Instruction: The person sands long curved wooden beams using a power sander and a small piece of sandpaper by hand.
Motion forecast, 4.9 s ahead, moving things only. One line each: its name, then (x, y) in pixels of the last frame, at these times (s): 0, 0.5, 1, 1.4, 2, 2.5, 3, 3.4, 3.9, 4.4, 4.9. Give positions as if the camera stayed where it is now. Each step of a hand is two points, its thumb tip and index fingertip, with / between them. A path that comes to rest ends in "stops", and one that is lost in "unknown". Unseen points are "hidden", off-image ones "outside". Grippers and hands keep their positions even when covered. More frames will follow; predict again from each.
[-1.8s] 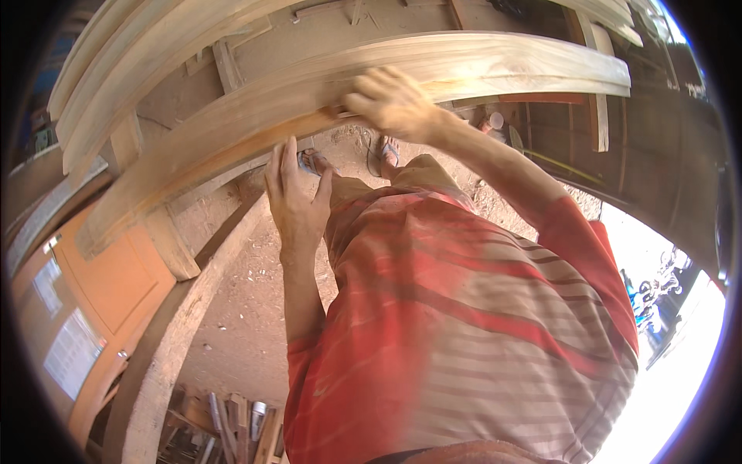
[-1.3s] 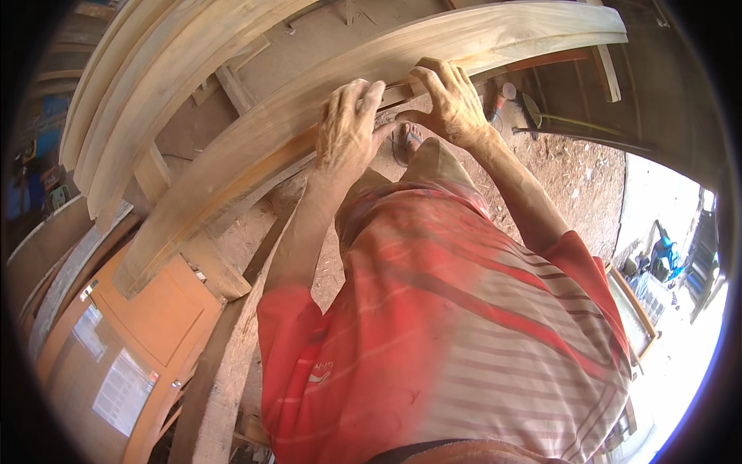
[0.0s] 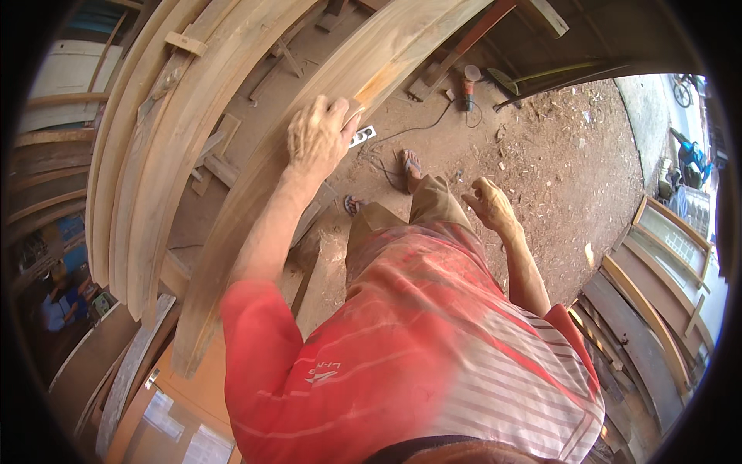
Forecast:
small sandpaper block: (351, 111) (386, 74) (369, 88) (457, 12) outside outside outside outside (464, 4) (399, 58) (396, 63)
left hand: (353, 122)/(338, 114) (389, 80)/(375, 75) (377, 92)/(362, 86) (456, 18)/(441, 10) outside outside outside outside (467, 12)/(456, 2) (403, 64)/(389, 54) (395, 75)/(383, 63)
right hand: (466, 196)/(476, 186) (530, 95)/(537, 93) (527, 156)/(533, 155) (548, 76)/(554, 75) (536, 9)/(539, 19) (536, 8)/(540, 17) (537, 10)/(541, 18) (536, 7)/(539, 17) (542, 6)/(543, 17) stops

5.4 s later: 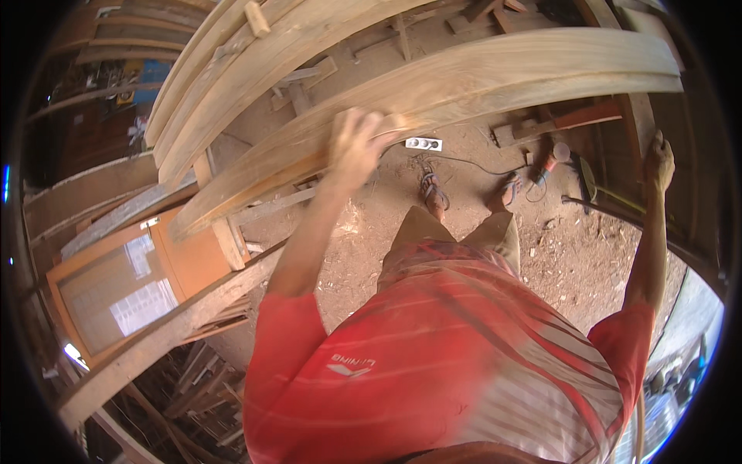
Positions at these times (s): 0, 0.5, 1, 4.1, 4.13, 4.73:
small sandpaper block: (392, 124) (378, 136) (429, 115) (660, 71) (663, 71) (666, 75)
left hand: (382, 141)/(371, 125) (372, 150)/(356, 136) (420, 128)/(406, 112) (665, 75)/(659, 60) stops
right hand: (658, 131)/(657, 140) (659, 132)/(658, 142) (659, 132)/(656, 142) (640, 132)/(637, 138) stops

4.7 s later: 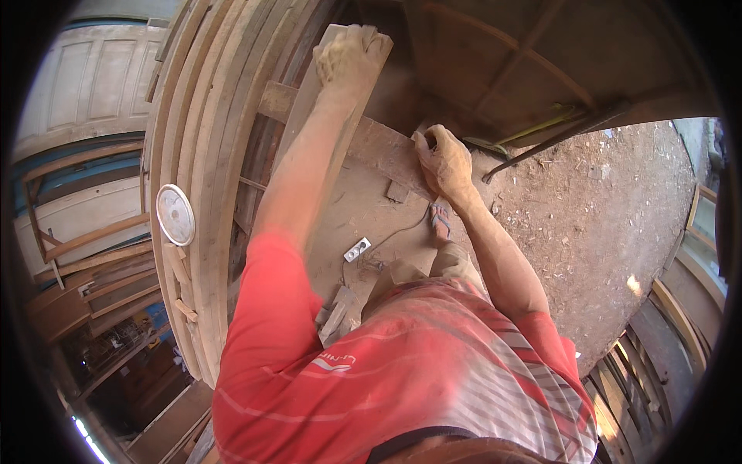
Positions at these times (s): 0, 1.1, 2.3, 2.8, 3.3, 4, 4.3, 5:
small sandpaper block: (380, 43) (360, 79) (337, 108) (282, 304) (312, 208) (313, 205) (335, 315) (321, 314)
left hand: (379, 41)/(362, 40) (371, 71)/(350, 70) (345, 110)/(322, 110) (287, 306)/(275, 308) (319, 210)/(303, 209) (321, 212)/(305, 212) (344, 320)/(325, 314) (330, 317)/(308, 309)
right hand: (417, 140)/(428, 140) (422, 134)/(432, 136) (416, 133)/(428, 136) (430, 117)/(450, 114) (423, 126)/(440, 124) (421, 127)/(438, 123) (340, 305)/(316, 280) (334, 317)/(319, 307)

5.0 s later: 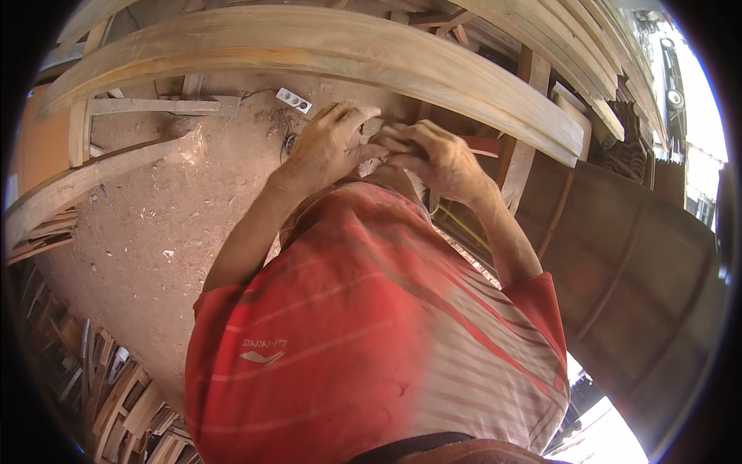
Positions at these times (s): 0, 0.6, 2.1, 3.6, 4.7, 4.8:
small sandpaper block: (380, 135) (400, 78) (327, 55) (306, 51) (387, 66) (425, 79)
left hand: (376, 147)/(373, 112) (347, 114)/(342, 74) (316, 248)/(317, 251) (288, 250)/(288, 252) (328, 59)/(304, 66) (306, 61)/(285, 69)
right hand: (396, 157)/(395, 133) (400, 86)/(406, 72) (319, 62)/(310, 47) (295, 59)/(284, 43) (394, 78)/(400, 63) (428, 91)/(433, 75)

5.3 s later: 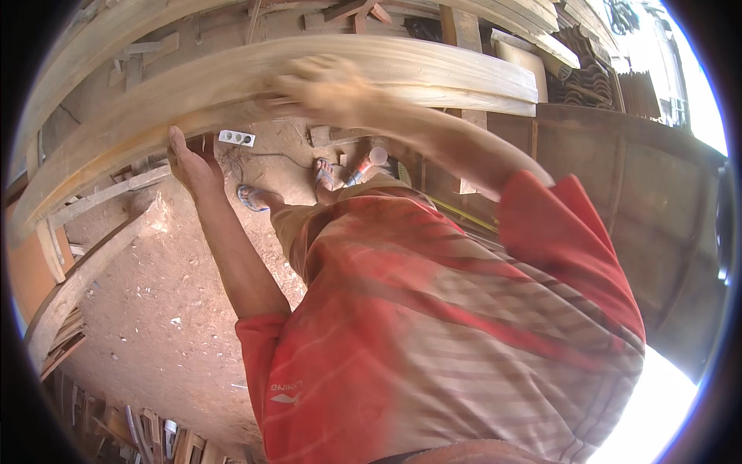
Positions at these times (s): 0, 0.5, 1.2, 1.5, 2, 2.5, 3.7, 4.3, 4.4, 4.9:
small sandpaper block: (276, 90) (258, 90) (106, 161) (107, 159) (108, 155) (110, 152) (58, 193) (268, 143) (275, 163) (247, 74)
long grooved wooden plank: (255, 81) (255, 81) (255, 81) (255, 81) (255, 81) (255, 81) (255, 81) (146, 117) (153, 115) (143, 119)
left hand: (171, 127)/(174, 123) (173, 125)/(178, 123) (167, 168)/(192, 146) (89, 189)/(106, 164) (81, 171)/(95, 154) (95, 176)/(111, 153) (77, 212)/(87, 190) (57, 189)/(72, 174) (60, 195)/(69, 183) (56, 184)/(63, 178)
right hand: (290, 111)/(272, 87) (267, 106)/(261, 86) (104, 168)/(102, 152) (107, 162)/(105, 149) (100, 163)/(94, 147) (108, 157)/(108, 144) (58, 205)/(60, 189) (266, 155)/(275, 157) (262, 174)/(275, 165) (231, 93)/(257, 78)

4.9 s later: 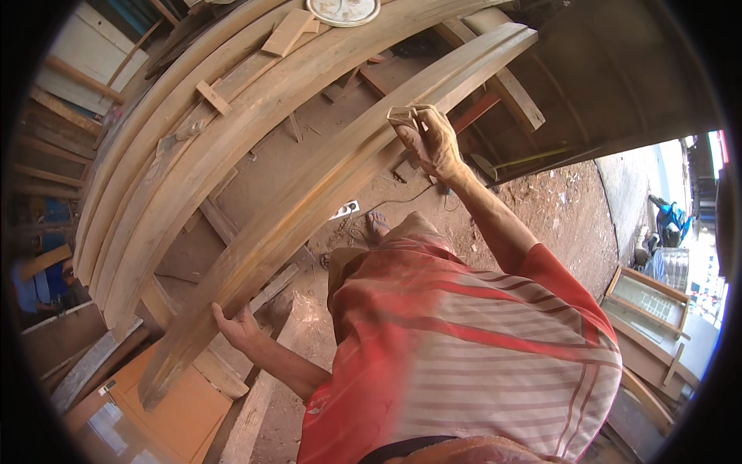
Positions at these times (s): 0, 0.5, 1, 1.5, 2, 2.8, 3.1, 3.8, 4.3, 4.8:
small sandpaper block: (401, 116) (338, 73) (338, 84) (443, 80) (451, 116) (378, 165) (416, 142) (282, 222) (229, 260) (178, 292)
long grooved wooden plank: (313, 191) (296, 166) (313, 163) (394, 153) (411, 140) (389, 130) (371, 146) (332, 174) (287, 223) (257, 267)
left hand: (212, 302)/(213, 299) (201, 280)/(217, 273) (208, 255)/(221, 246) (228, 290)/(234, 273) (224, 296)/(224, 279) (228, 283)/(224, 268) (232, 302)/(224, 279) (234, 303)/(229, 274) (234, 297)/(230, 265) (253, 274)/(257, 260)
right hand: (397, 132)/(409, 116) (332, 79)/(348, 83) (331, 97)/(349, 92) (446, 81)/(452, 85) (451, 120)/(447, 118) (395, 158)/(398, 154) (412, 152)/(411, 149) (290, 226)/(302, 219) (233, 264)/(247, 255) (184, 300)/(195, 290)

